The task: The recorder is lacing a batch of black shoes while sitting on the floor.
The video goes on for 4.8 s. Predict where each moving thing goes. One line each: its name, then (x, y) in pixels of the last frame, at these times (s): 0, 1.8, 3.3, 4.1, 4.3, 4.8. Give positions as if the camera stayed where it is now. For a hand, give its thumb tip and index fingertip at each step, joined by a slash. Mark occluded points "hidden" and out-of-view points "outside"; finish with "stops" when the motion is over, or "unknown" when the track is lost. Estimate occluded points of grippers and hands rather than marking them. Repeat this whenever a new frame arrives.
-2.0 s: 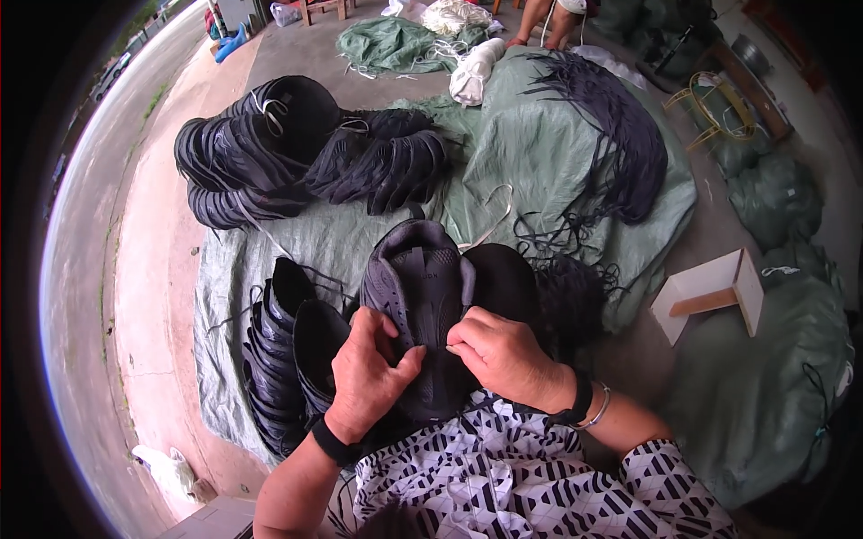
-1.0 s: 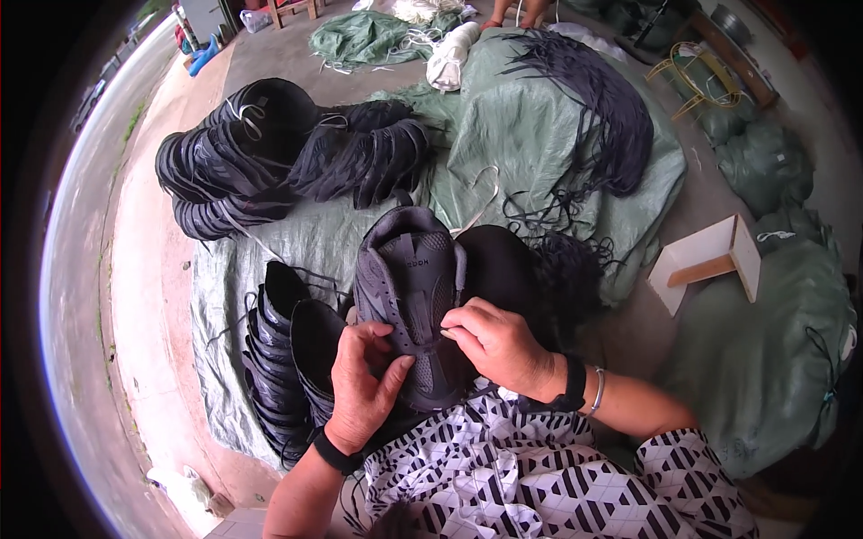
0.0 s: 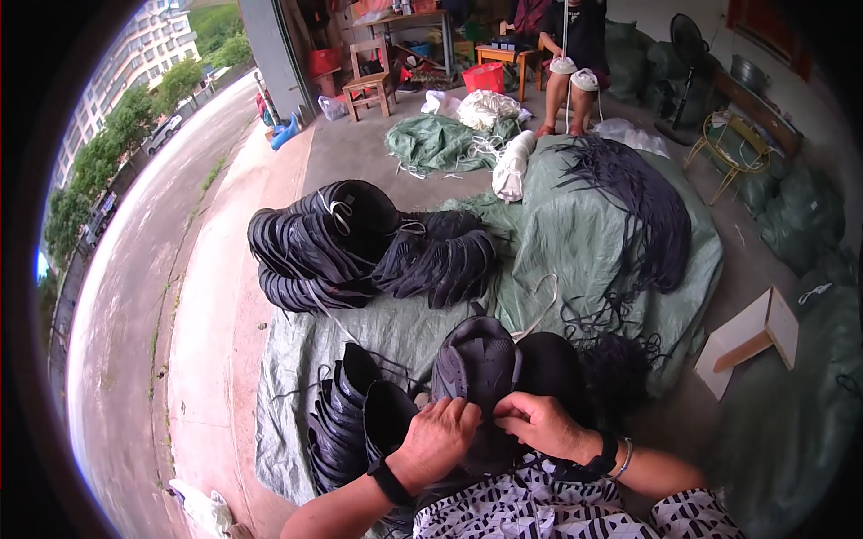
black shoelace: (487, 423) (476, 418) (502, 415) stops
left hand: (471, 426)/(468, 419) (280, 418)/(288, 415) (495, 406)/(488, 403) (495, 408)/(484, 407) (496, 410)/(485, 407) (506, 407)/(488, 412)
right hand: (502, 418)/(502, 414) (655, 338)/(654, 315) (507, 420)/(513, 420) (500, 420)/(497, 426) stops

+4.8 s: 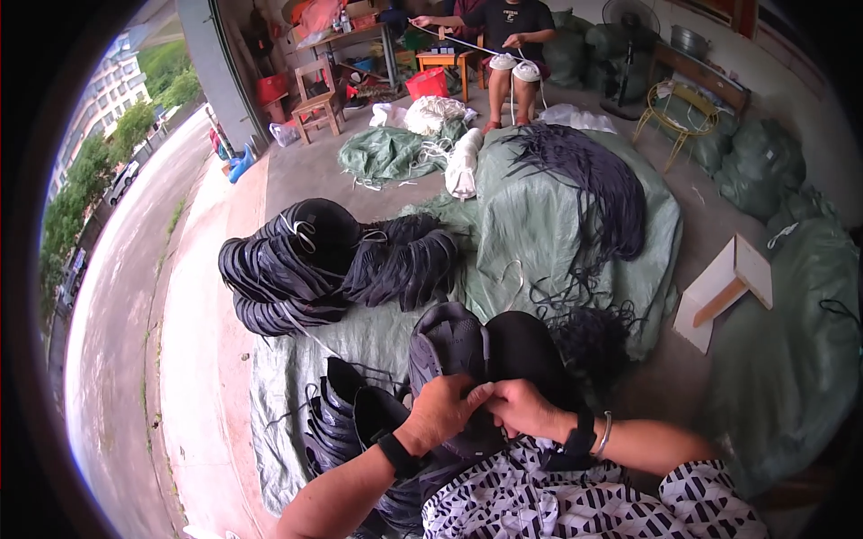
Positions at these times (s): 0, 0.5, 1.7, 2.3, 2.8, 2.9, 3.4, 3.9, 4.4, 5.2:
black shoe upper: (452, 367) (453, 371) (445, 396) (450, 392) (446, 380) (448, 380) (456, 381) (463, 377) (462, 375) (466, 366)
black shoelace: (483, 402) (471, 383) (471, 405) (477, 402) (492, 379) (492, 389) (484, 397) (486, 394) (467, 403) (462, 400)
left hand: (487, 386)/(471, 396) (460, 342)/(469, 365) (475, 393)/(462, 394) (452, 377)/(448, 366) (425, 381)/(424, 385) (434, 394)/(429, 397) (429, 399)/(436, 397) (454, 410)/(453, 419) (454, 409)/(452, 423) (454, 406)/(441, 390)
right hand: (487, 402)/(483, 410) (492, 403)/(483, 388) (487, 407)/(486, 393) (498, 411)/(487, 396) (551, 301)/(544, 312) (634, 246)/(628, 252) (495, 381)/(493, 389) (499, 359)/(499, 361) (467, 382)/(465, 397) (465, 399)/(467, 402)

